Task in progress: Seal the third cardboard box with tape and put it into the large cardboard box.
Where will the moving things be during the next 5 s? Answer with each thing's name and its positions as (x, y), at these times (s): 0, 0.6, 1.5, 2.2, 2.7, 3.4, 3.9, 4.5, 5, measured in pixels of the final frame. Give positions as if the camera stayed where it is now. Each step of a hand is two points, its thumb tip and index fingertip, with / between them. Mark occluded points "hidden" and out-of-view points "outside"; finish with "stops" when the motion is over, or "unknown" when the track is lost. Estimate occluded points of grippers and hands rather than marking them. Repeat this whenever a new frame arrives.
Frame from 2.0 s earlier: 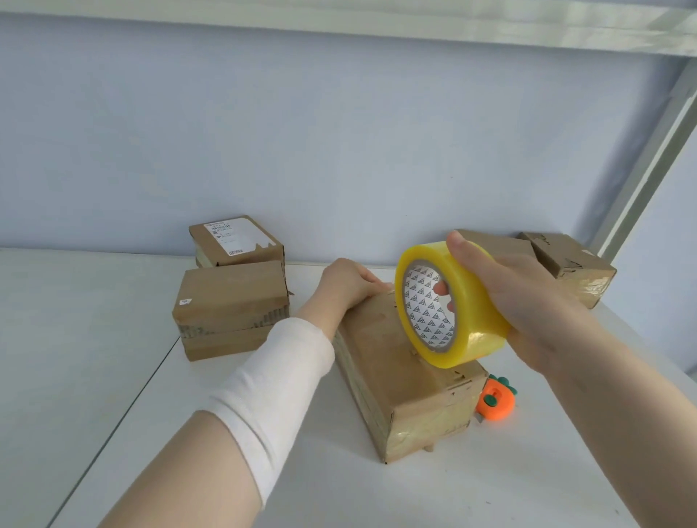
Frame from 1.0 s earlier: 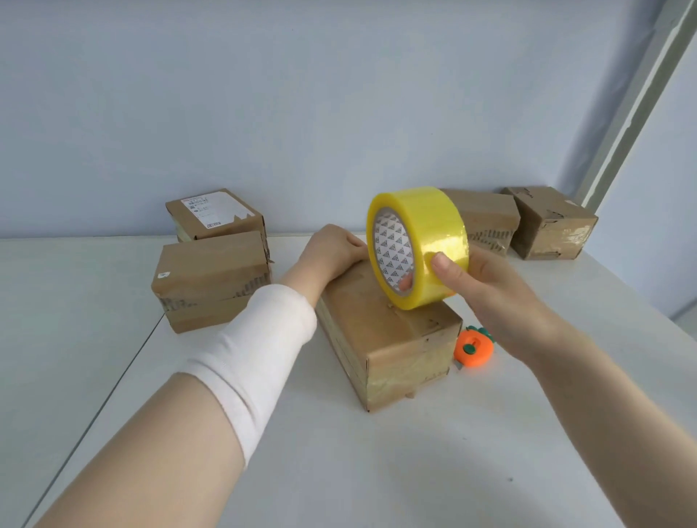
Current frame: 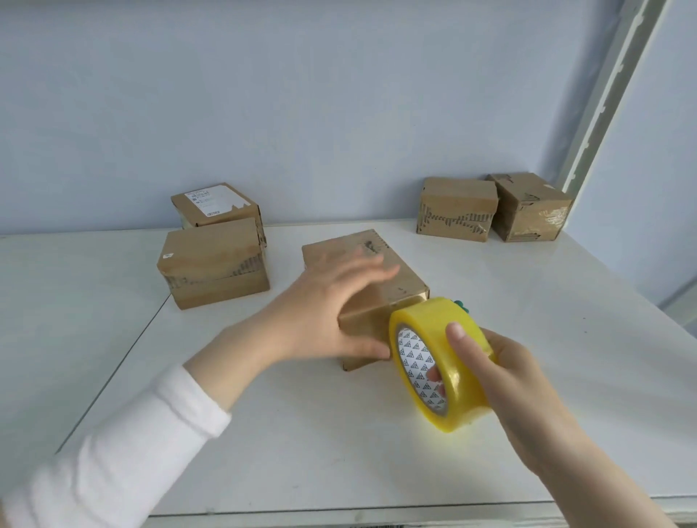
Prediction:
small cardboard box with dark scuff: (368, 292) (357, 274) (343, 272) (363, 302) (367, 310) (361, 294) (345, 295) (331, 265) (330, 266)
yellow packing tape roll: (440, 363) (382, 163) (397, 261) (366, 203) (371, 226) (414, 370) (408, 296) (335, 153) (357, 174)
left hand: (392, 345)/(398, 265) (374, 273)/(354, 187) (366, 249)/(348, 191) (331, 224)/(329, 236) (332, 234)/(329, 245) (332, 232)/(329, 243) (370, 332)/(343, 237) (351, 246)/(331, 202) (349, 247)/(325, 208)
right hand: (449, 332)/(423, 351) (370, 94)/(352, 137) (409, 258)/(383, 278) (362, 143)/(351, 187) (363, 212)/(355, 226) (390, 332)/(399, 358) (417, 248)/(383, 265) (329, 141)/(319, 163) (358, 161)/(344, 188)

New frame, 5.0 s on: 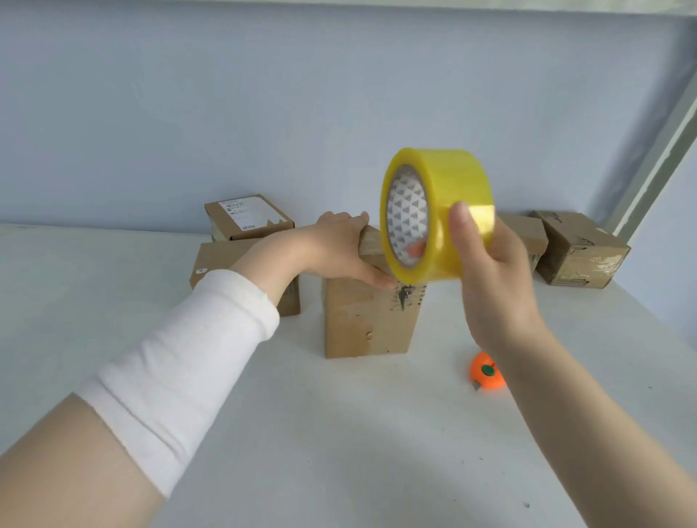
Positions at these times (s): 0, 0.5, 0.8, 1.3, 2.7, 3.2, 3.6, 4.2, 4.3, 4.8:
small cardboard box with dark scuff: (372, 299) (389, 317) (389, 294) (400, 336) (389, 316) (381, 290) (378, 293) (391, 282) (391, 282) (385, 274)
yellow packing tape roll: (437, 216) (470, 243) (437, 187) (407, 223) (455, 429) (466, 236) (449, 284) (422, 380) (421, 378) (432, 379)
left hand: (398, 284)/(370, 236) (396, 270)/(392, 245) (381, 212)/(379, 218) (376, 250)/(378, 263) (425, 347)/(425, 308) (383, 239)/(401, 241) (377, 262)/(394, 249) (388, 304)/(399, 270) (387, 304)/(399, 271) (403, 294)/(399, 315)
right hand: (441, 202)/(418, 229) (499, 195)/(450, 260) (456, 110)/(429, 164) (410, 178)/(391, 204) (459, 395)/(429, 396) (469, 157)/(423, 192) (459, 260)/(424, 284) (426, 351)/(401, 365) (418, 341)/(400, 359) (431, 337)/(408, 365)

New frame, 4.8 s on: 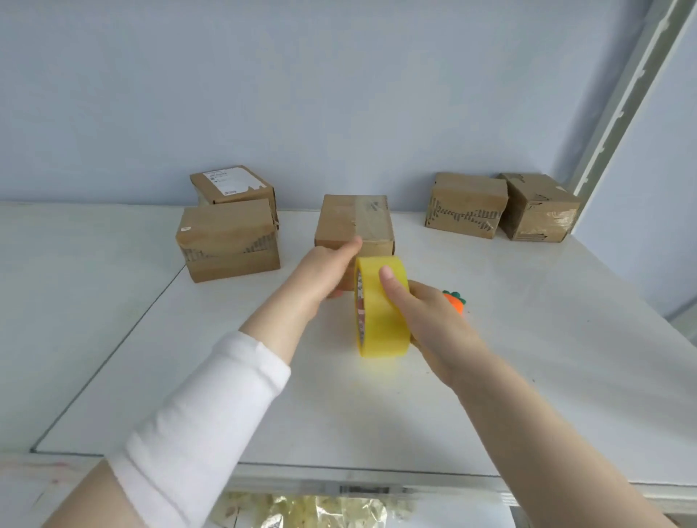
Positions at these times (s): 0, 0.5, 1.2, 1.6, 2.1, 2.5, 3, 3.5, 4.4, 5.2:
small cardboard box with dark scuff: (355, 231) (351, 229) (351, 229) (351, 229) (351, 229) (351, 229) (351, 229) (351, 229) (380, 284) (381, 290)
yellow packing tape roll: (382, 306) (370, 306) (378, 309) (378, 308) (377, 319) (314, 300) (194, 295) (202, 281) (209, 273) (209, 273)
orange carrot-shaped cutter: (454, 302) (447, 307) (381, 236) (386, 240) (393, 222) (334, 213) (209, 222) (225, 224) (245, 225) (245, 225)
left hand: (362, 240)/(362, 262) (364, 254)/(361, 260) (365, 259)/(365, 261) (364, 259)/(366, 260) (368, 256)/(372, 260) (302, 243)/(309, 242) (186, 230)/(190, 232) (227, 230)/(202, 196) (382, 225)/(398, 212) (385, 244)/(384, 221)
right hand: (378, 268)/(365, 298) (434, 308)/(431, 293) (364, 253)/(364, 238) (375, 250)/(373, 238) (376, 229)/(379, 217) (312, 201)/(317, 203) (190, 228)/(200, 212) (220, 207)/(223, 209) (419, 229)/(425, 222) (387, 250)/(384, 220)

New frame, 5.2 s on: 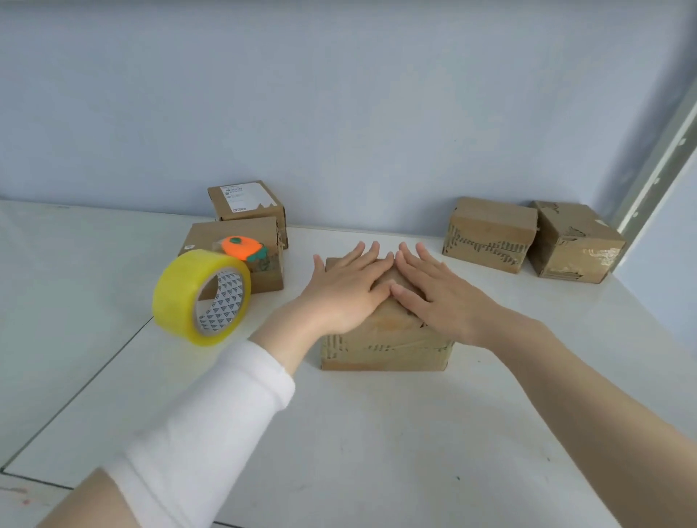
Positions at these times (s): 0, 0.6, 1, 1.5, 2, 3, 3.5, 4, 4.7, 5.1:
small cardboard box with dark scuff: (387, 321) (387, 313) (392, 318) (410, 340) (409, 324) (398, 305) (401, 300) (397, 308) (556, 451) hidden
left hand: (389, 276)/(391, 250) (361, 316)/(345, 254) (362, 249)/(344, 236) (421, 282)/(413, 245) (380, 345)/(385, 278) (314, 234)/(357, 256) (390, 242)/(394, 204) (408, 263)/(405, 229) (553, 478)/(563, 345) unknown
right hand: (389, 285)/(391, 249) (413, 333)/(431, 260) (423, 254)/(441, 240) (414, 275)/(408, 242) (445, 332)/(433, 253) (444, 280)/(436, 268) (417, 250)/(424, 219) (395, 292)/(402, 234) outside unknown

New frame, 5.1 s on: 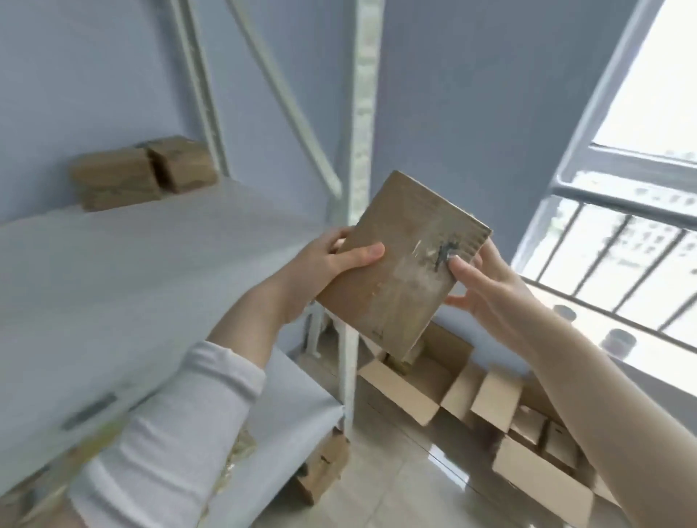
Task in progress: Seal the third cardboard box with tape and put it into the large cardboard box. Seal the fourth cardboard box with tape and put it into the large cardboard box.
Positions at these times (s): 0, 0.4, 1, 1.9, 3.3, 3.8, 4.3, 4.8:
small cardboard box with dark scuff: (403, 265) (592, 401) (608, 391) (583, 426) (569, 435) (569, 435) hidden hidden
left hand: (388, 251)/(377, 240) (583, 388)/(562, 380) (593, 390)/(569, 385) (566, 426)/(560, 423) (566, 386)/(562, 392) (498, 437)/(496, 435) (302, 385)/(310, 380) outside
right hand: (440, 263)/(448, 221) (624, 410)/(631, 392) (624, 417)/(622, 421) (584, 441)/(584, 445) (622, 398)/(610, 406) (572, 411)/(559, 416) (344, 349)/(332, 356) (95, 236)/(84, 252)

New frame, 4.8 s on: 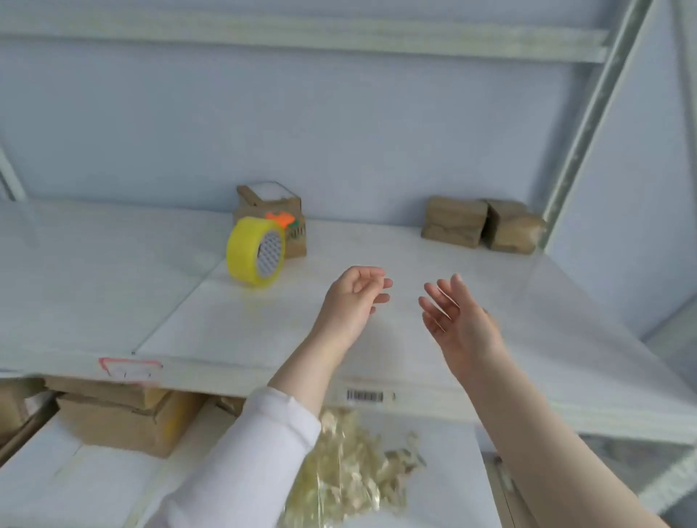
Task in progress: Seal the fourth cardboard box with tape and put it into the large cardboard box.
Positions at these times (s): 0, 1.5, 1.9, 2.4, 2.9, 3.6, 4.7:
small cardboard box with torn surface: (278, 226) (312, 211) (363, 194) (395, 235) (407, 242) (380, 266) (370, 250)
left hand: (377, 278)/(387, 275) (293, 200)/(296, 212) (356, 169)/(342, 199) (388, 229)/(394, 231) (374, 210)/(362, 215) (358, 236)/(373, 246) (254, 223)/(252, 217)
right hand: (448, 276)/(434, 284) (335, 201)/(339, 203) (362, 206)/(392, 162) (406, 227)/(420, 183) (427, 227)/(425, 239) (397, 260)/(397, 263) (275, 213)/(277, 213)

